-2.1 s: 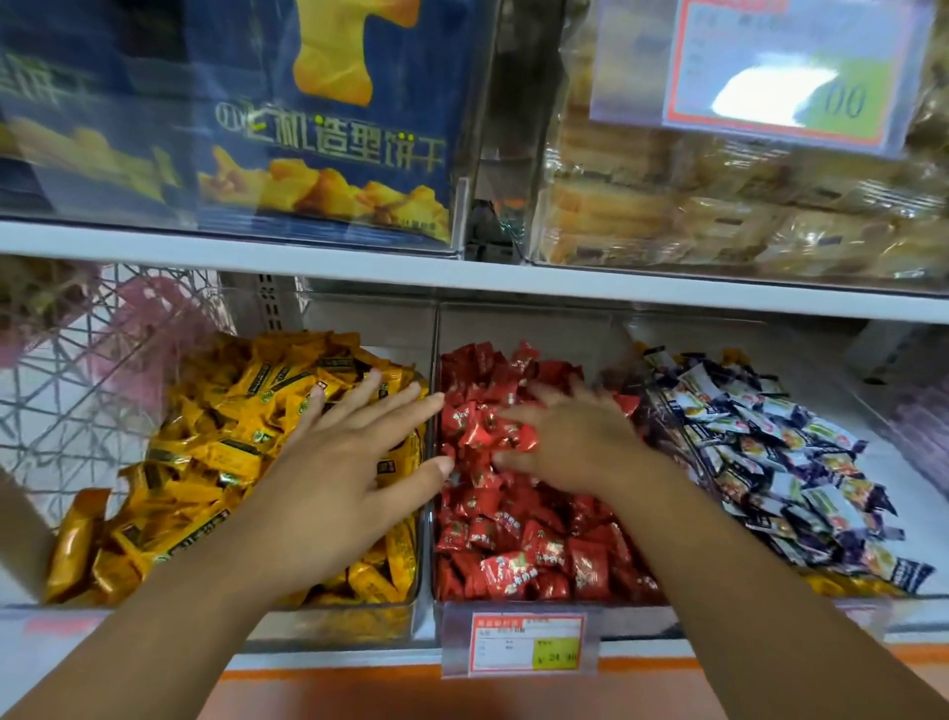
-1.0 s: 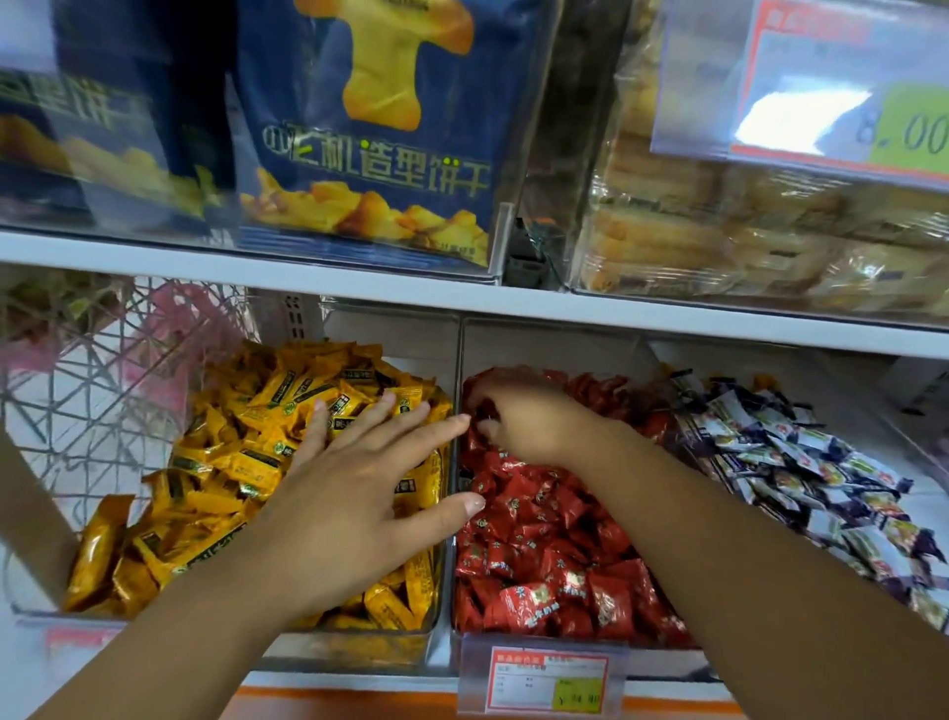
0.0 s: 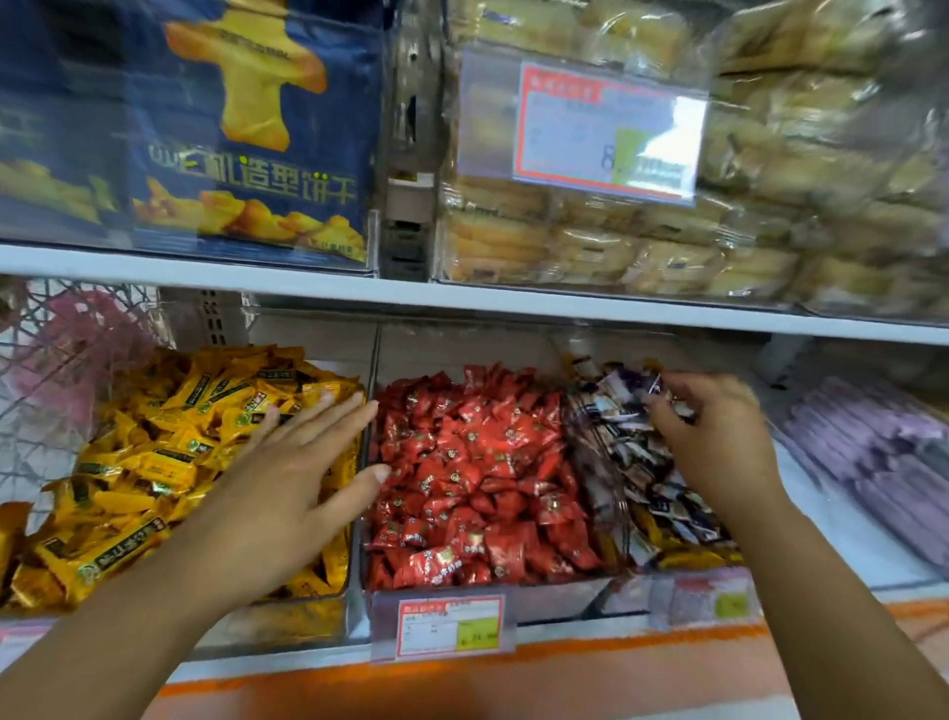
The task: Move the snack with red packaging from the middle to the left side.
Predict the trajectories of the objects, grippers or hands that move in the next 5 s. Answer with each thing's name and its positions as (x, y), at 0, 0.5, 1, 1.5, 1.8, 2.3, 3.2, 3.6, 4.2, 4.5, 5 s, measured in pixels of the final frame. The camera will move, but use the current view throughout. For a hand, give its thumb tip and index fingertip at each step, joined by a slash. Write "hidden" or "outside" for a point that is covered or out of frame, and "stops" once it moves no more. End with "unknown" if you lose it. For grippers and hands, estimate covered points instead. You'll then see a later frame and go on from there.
left hand: (384, 476)/(389, 391) (396, 476)/(402, 401) (387, 496)/(397, 403) (386, 495)/(393, 399) (383, 493)/(389, 396) (383, 495)/(390, 395) (393, 501)/(399, 403) (388, 502)/(395, 404) (387, 494)/(398, 405) (383, 498)/(396, 403) (393, 490)/(399, 396)
right hand: (651, 406)/(662, 387) (603, 402)/(597, 375) (398, 482)/(394, 456) (395, 447)/(385, 445) (395, 467)/(393, 449) (433, 425)/(434, 405) (429, 532)/(411, 471) (417, 441)/(421, 419) (450, 466)/(449, 456) (430, 389)/(428, 369) (418, 411)/(411, 389)

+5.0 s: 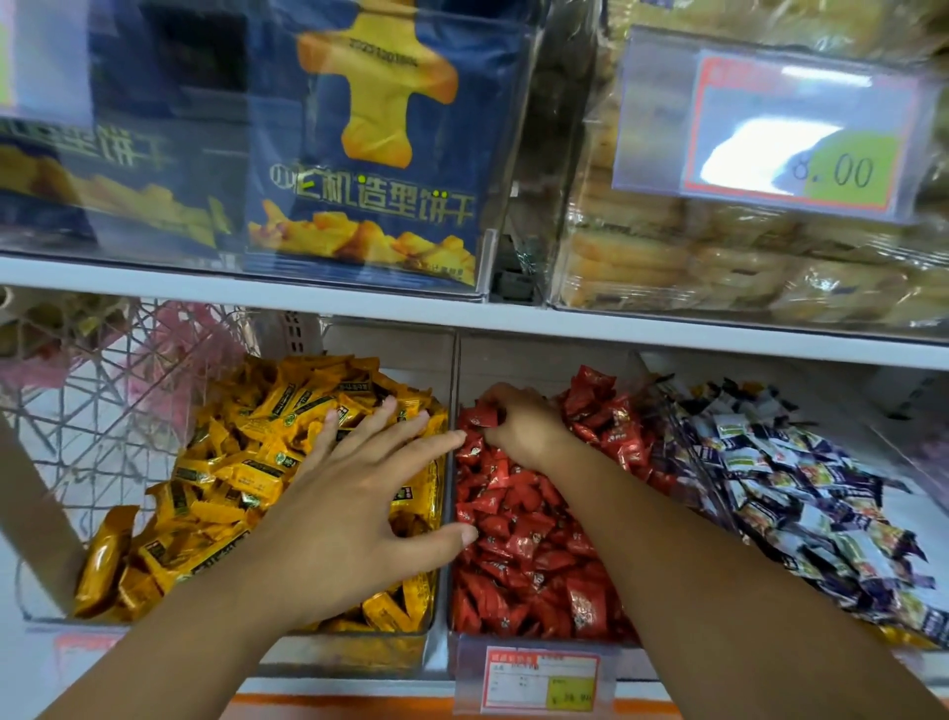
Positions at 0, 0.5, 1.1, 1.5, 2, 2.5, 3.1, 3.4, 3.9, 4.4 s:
purple and white wrapped candy: (500, 414) (511, 435) hidden hidden hidden hidden hidden hidden hidden hidden
right hand: (484, 428)/(477, 404) (509, 429)/(493, 407) (627, 406)/(604, 388) (481, 425)/(471, 401) (477, 434)/(473, 428) (519, 460)/(516, 431) (507, 456)/(502, 407) (500, 511)/(492, 454) (495, 616)/(452, 567) (522, 609)/(468, 577)

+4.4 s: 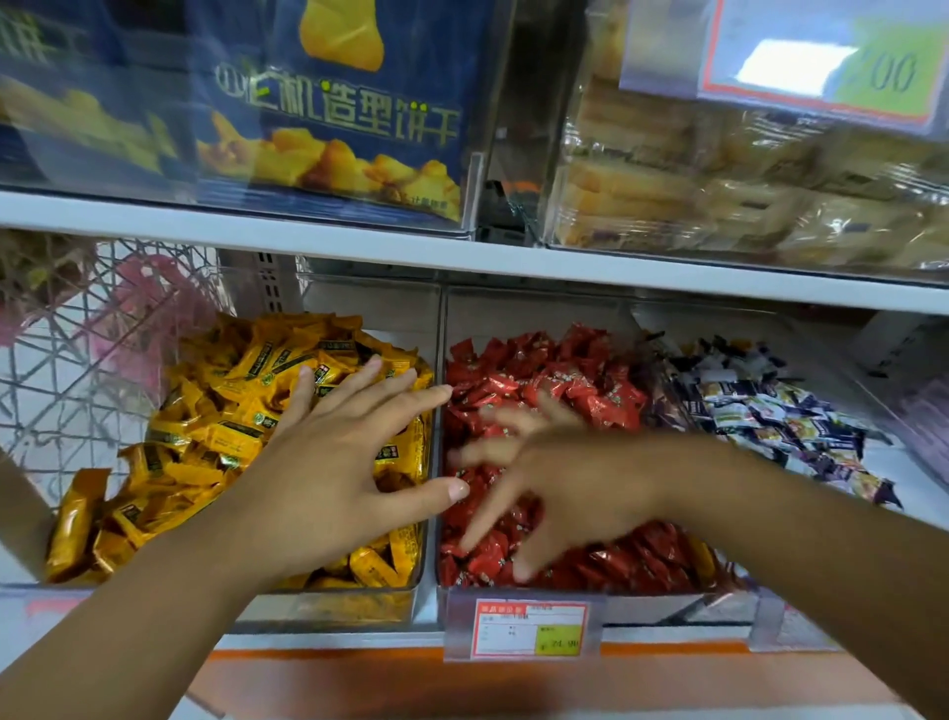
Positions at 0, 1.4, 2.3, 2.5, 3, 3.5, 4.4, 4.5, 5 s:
yellow wrapped snack bar: hidden hidden (494, 483) (489, 482) (488, 455) (452, 374) hidden hidden hidden
left hand: (462, 486)/(466, 381) (463, 485)/(463, 381) (449, 477)/(449, 379) (423, 490)/(431, 389) (434, 475)/(439, 376) (453, 395)/(466, 348) (405, 468)/(410, 389) (413, 454)/(417, 370) (457, 472)/(473, 390)
right hand: (512, 559)/(458, 530) (508, 428)/(486, 402) (505, 439)/(491, 433) (482, 467)/(468, 446) (485, 448)/(488, 436) (516, 398)/(509, 359) (544, 467)/(532, 390) (549, 528)/(541, 392) (509, 413)/(515, 356)

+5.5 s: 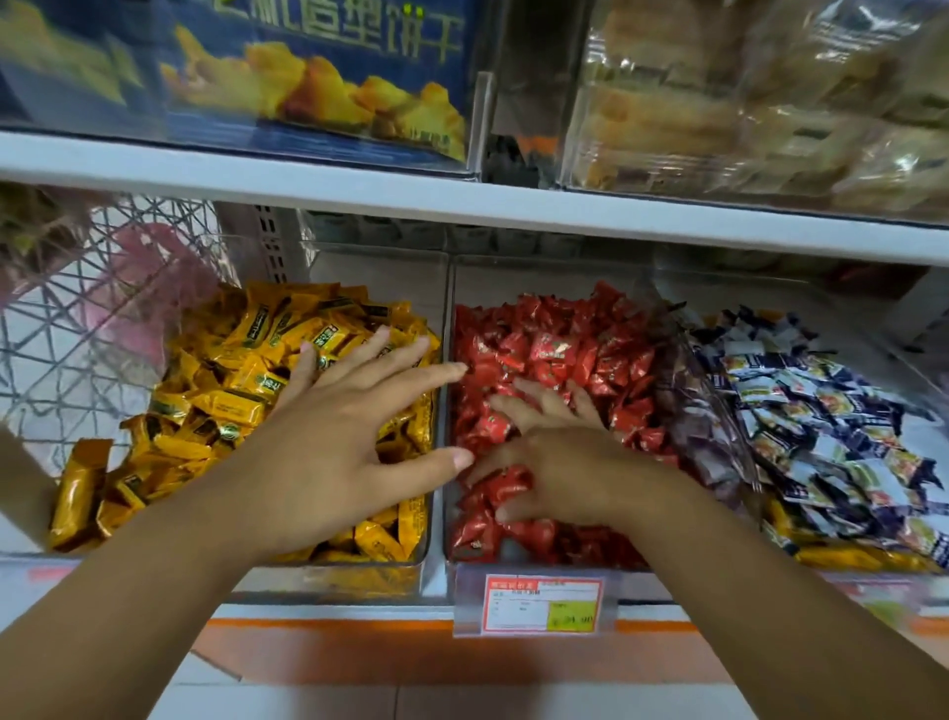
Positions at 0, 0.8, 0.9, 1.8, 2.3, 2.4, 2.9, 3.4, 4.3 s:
purple and white wrapped candy: hidden hidden hidden hidden hidden hidden hidden (490, 388) (549, 349)
right hand: (491, 516)/(461, 477) (536, 537)/(531, 411) (555, 505)/(536, 426) (585, 508)/(591, 403) (522, 552)/(531, 428) (518, 554)/(516, 439) (564, 457)/(559, 408) (565, 399)/(561, 321) (544, 327)/(540, 312)

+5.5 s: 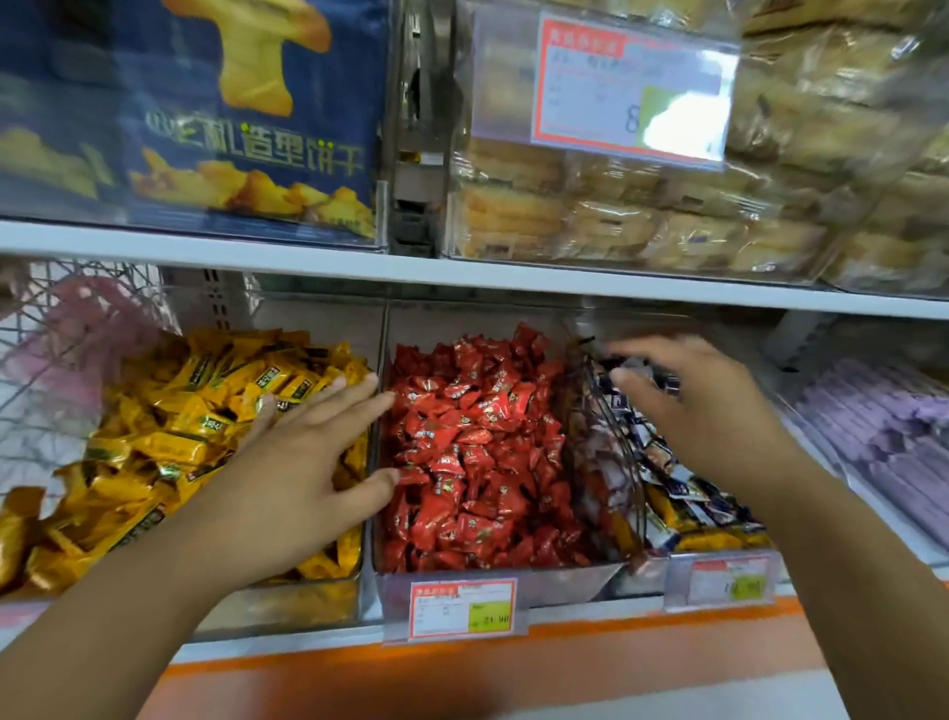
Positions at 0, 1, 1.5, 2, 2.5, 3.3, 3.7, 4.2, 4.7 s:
handful of red wrapped candies: hidden hidden hidden (473, 494) (480, 354) hidden hidden hidden hidden
handful of red wrapped candies: hidden hidden hidden hidden hidden (480, 482) (491, 446) (459, 375) hidden
right hand: (610, 377)/(594, 349) (424, 398)/(440, 327) (434, 572)/(445, 442) (471, 558)/(459, 463) (441, 392)/(452, 351) (470, 533)/(472, 468) (477, 495)/(468, 450) (419, 404)/(452, 327) (447, 396)/(435, 360)

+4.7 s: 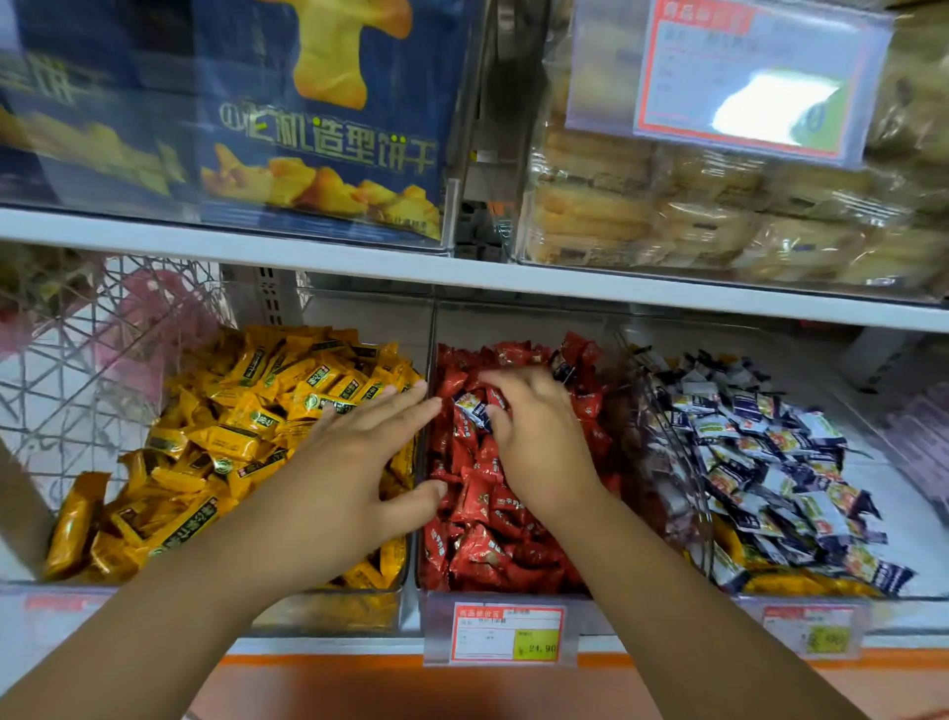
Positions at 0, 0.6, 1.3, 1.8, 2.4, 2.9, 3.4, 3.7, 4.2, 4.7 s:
purple and white wrapped candy: (474, 411) (474, 411) (556, 396) (544, 418) (554, 373) (552, 395) (570, 391) (768, 392) hidden hidden
left hand: (446, 494)/(455, 385) (439, 488)/(451, 379) (438, 486)/(449, 379) (430, 487)/(443, 378) (434, 484)/(452, 376) (441, 497)/(455, 390) (430, 492)/(438, 380) (461, 482)/(451, 383) (464, 480)/(452, 379) (448, 480)/(446, 377)
right hand: (495, 401)/(484, 363) (510, 391)/(489, 370) (553, 400)/(538, 389) (537, 418)/(551, 416) (539, 377)/(555, 359) (533, 401)/(548, 378) (545, 390)/(556, 376) (708, 385)/(740, 391) (508, 567)/(522, 429) (542, 457)/(535, 410)

